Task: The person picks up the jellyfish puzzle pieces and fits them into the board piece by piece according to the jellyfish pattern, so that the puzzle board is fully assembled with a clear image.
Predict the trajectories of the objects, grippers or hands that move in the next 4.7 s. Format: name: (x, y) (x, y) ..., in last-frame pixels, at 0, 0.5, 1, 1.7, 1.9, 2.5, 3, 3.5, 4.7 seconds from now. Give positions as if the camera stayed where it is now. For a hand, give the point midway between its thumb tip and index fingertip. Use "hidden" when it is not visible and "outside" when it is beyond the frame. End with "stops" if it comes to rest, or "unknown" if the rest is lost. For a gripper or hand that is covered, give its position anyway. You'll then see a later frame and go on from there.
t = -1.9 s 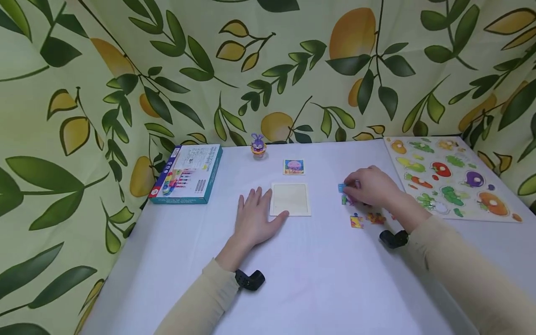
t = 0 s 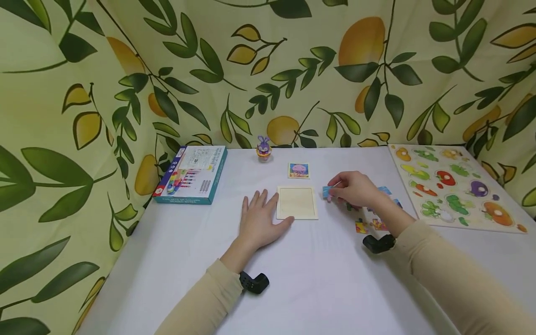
blue corner puzzle piece with small pink patch: (327, 193) (314, 192) (305, 195) (300, 193) (298, 192) (291, 191) (282, 191) stops
right hand: (333, 190) (320, 189) (311, 192) (307, 189) (305, 189) (298, 188) (289, 188) (293, 188) (306, 182)

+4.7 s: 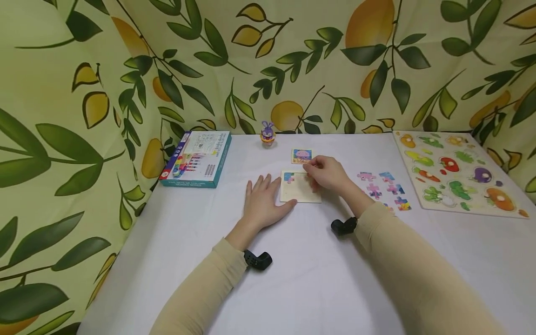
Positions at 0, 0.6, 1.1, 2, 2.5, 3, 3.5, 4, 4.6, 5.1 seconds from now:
pink jellyfish-head puzzle piece: (366, 176) (366, 176) (366, 176) (366, 176) (365, 176) (364, 176) (359, 174) (356, 173) (339, 169) (323, 173)
right hand: (309, 168) (332, 171) (358, 166) (374, 177) (374, 178) (374, 176) (367, 175) (363, 173) (345, 172) (332, 172)

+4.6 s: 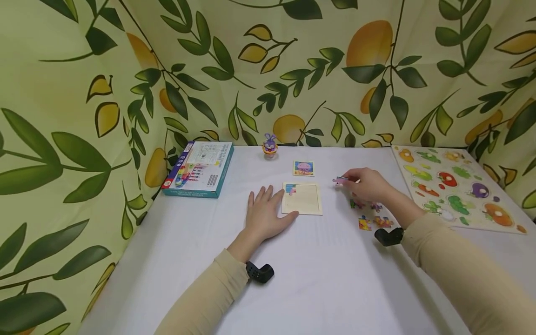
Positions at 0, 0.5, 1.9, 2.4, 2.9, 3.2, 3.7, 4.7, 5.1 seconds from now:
pink jellyfish-head puzzle piece: (341, 181) (325, 184) (304, 187) (300, 188) stops
right hand: (346, 183) (333, 183) (313, 184) (310, 185) (308, 186) (307, 187) (304, 189) stops

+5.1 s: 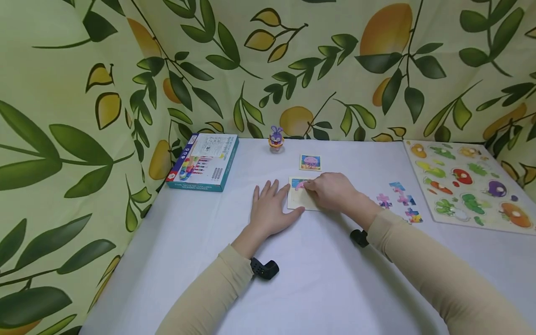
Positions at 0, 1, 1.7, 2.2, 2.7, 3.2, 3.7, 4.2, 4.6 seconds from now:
right hand: (310, 189) (335, 182) (363, 179) (380, 180) (396, 183) (405, 187) stops

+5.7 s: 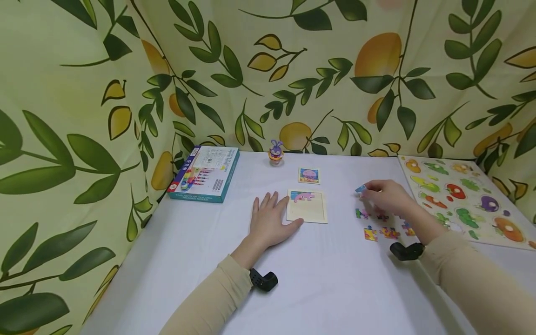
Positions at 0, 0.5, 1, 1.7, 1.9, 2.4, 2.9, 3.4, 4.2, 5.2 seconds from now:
blue corner puzzle piece with pink tab: (361, 190) (347, 189) (335, 192) (327, 194) (322, 195) (318, 196) stops
right hand: (367, 192) (354, 191) (344, 191) (334, 192) (330, 193) (326, 194) (326, 194) (325, 195) (323, 196) (342, 198)

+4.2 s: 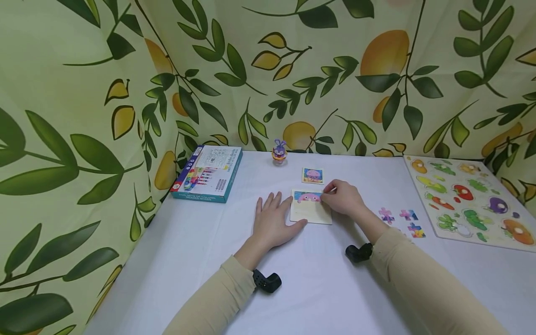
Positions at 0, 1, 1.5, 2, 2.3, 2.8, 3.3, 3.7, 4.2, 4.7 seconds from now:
green and pink puzzle piece: (367, 215) (367, 215) (367, 215) (367, 215) (367, 215) (367, 214) (365, 213) (361, 212) (353, 209) (341, 207)
right hand: (327, 196) (346, 198) (354, 200) (365, 205) (370, 207) (372, 217) (372, 217) (368, 215) (358, 212) (345, 208)

